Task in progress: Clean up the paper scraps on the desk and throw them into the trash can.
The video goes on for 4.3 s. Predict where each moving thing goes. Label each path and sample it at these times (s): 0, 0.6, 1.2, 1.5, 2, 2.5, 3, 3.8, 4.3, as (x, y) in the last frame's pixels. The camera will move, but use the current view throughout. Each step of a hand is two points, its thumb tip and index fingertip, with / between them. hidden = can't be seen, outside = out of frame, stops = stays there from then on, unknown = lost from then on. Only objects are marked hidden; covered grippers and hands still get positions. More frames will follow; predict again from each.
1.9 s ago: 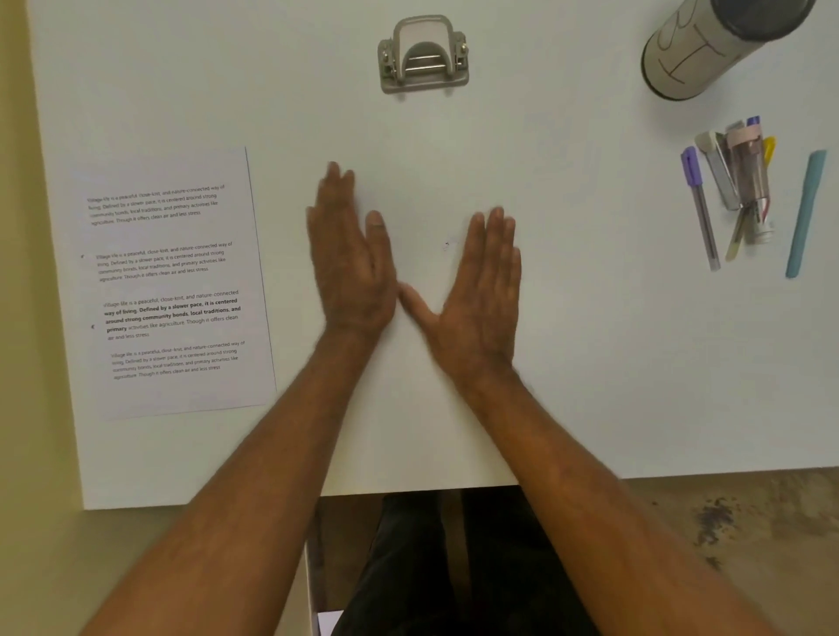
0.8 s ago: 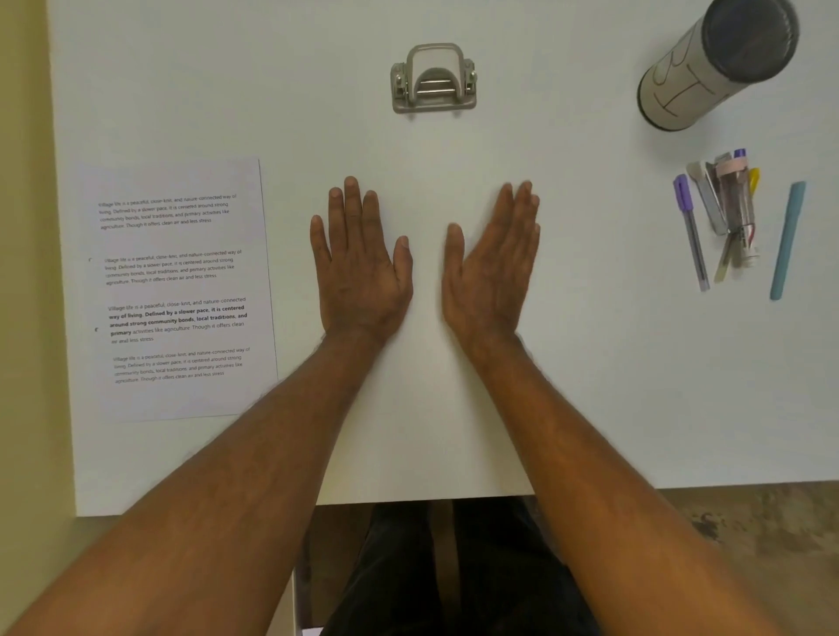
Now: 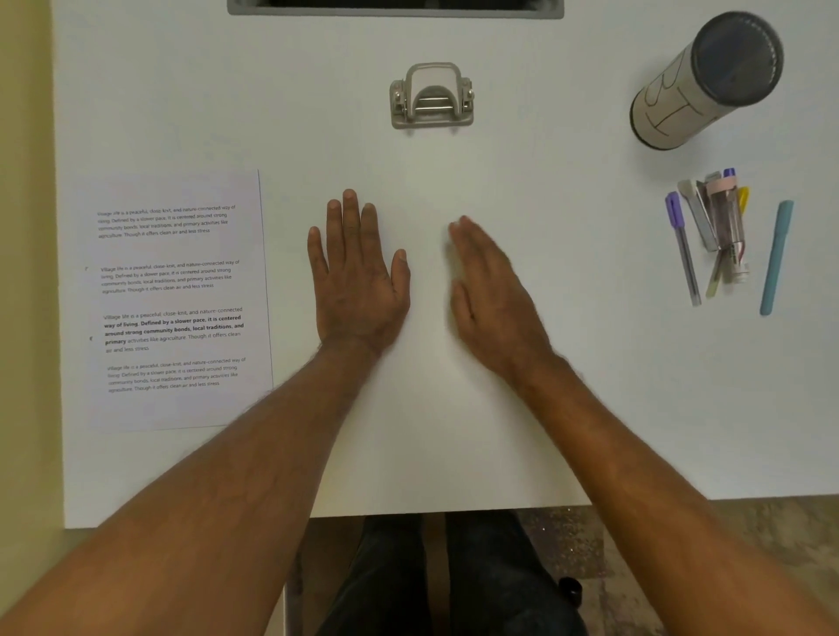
bunch of tiny white paper scraps: hidden (471, 266) (480, 264) (532, 228) (803, 14) hidden hidden hidden hidden
left hand: (390, 251)/(356, 205) (392, 252)/(355, 205) (410, 259)/(383, 205) (426, 258)/(408, 201) (439, 246)/(421, 188) stops
right hand: (470, 283)/(464, 232) (496, 293)/(473, 276) (496, 276)/(479, 277) (521, 249)/(522, 234) (750, 65)/(766, 38) (782, 45)/(763, 28) (793, 27)/(774, 7) (466, 317)/(523, 276) (482, 286)/(518, 250)

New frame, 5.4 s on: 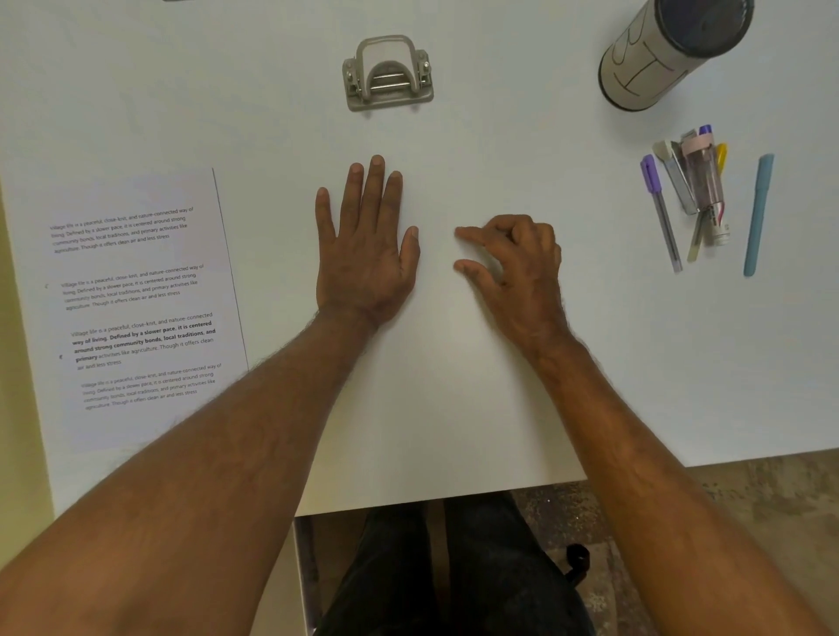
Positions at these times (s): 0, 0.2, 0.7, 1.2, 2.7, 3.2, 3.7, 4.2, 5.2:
right hand: (463, 261)/(465, 232) (465, 250)/(466, 241) (478, 241)/(472, 247) (711, 13)/(705, 16) (477, 287)/(480, 247) (488, 257)/(480, 225) (479, 254)/(463, 235) (490, 245)/(481, 249) outside

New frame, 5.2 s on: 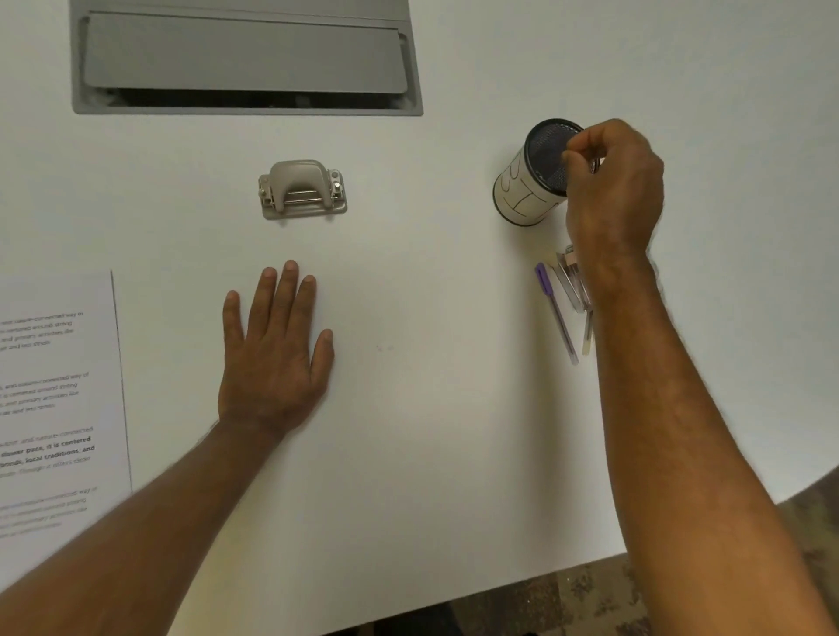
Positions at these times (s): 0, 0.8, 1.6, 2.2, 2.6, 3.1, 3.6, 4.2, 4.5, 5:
right hand: (582, 148)/(579, 143) (548, 212)/(542, 195) (377, 374)/(401, 338) (372, 347)/(378, 339) (379, 347)/(378, 345) (479, 261)/(471, 259) (577, 143)/(569, 144) (580, 143)/(589, 136) (579, 140)/(582, 137) (425, 348)/(447, 312)

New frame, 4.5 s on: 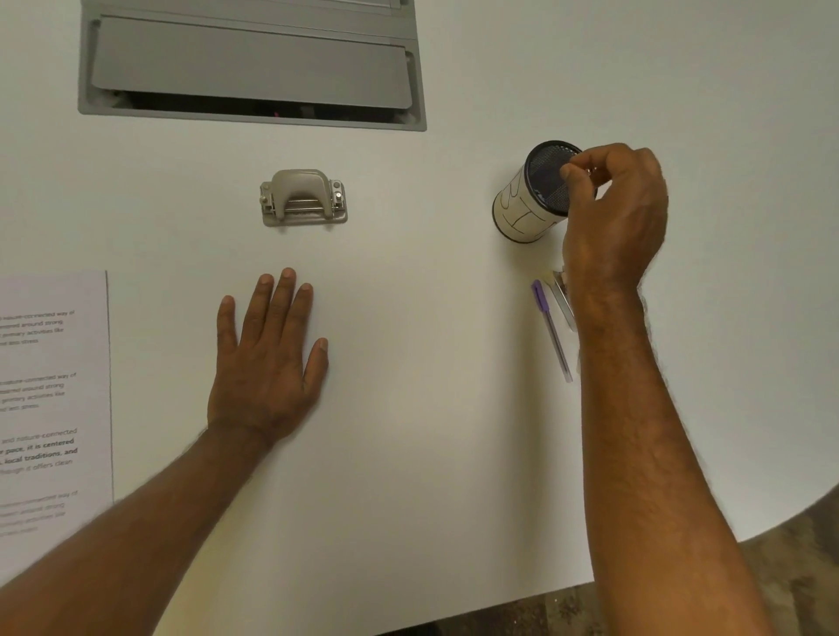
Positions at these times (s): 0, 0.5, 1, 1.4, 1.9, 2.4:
right hand: (579, 162)/(581, 160) (420, 361)/(443, 326) (340, 406)/(371, 349) (357, 378)/(397, 330) (382, 361)/(379, 359) (486, 305)/(484, 304)

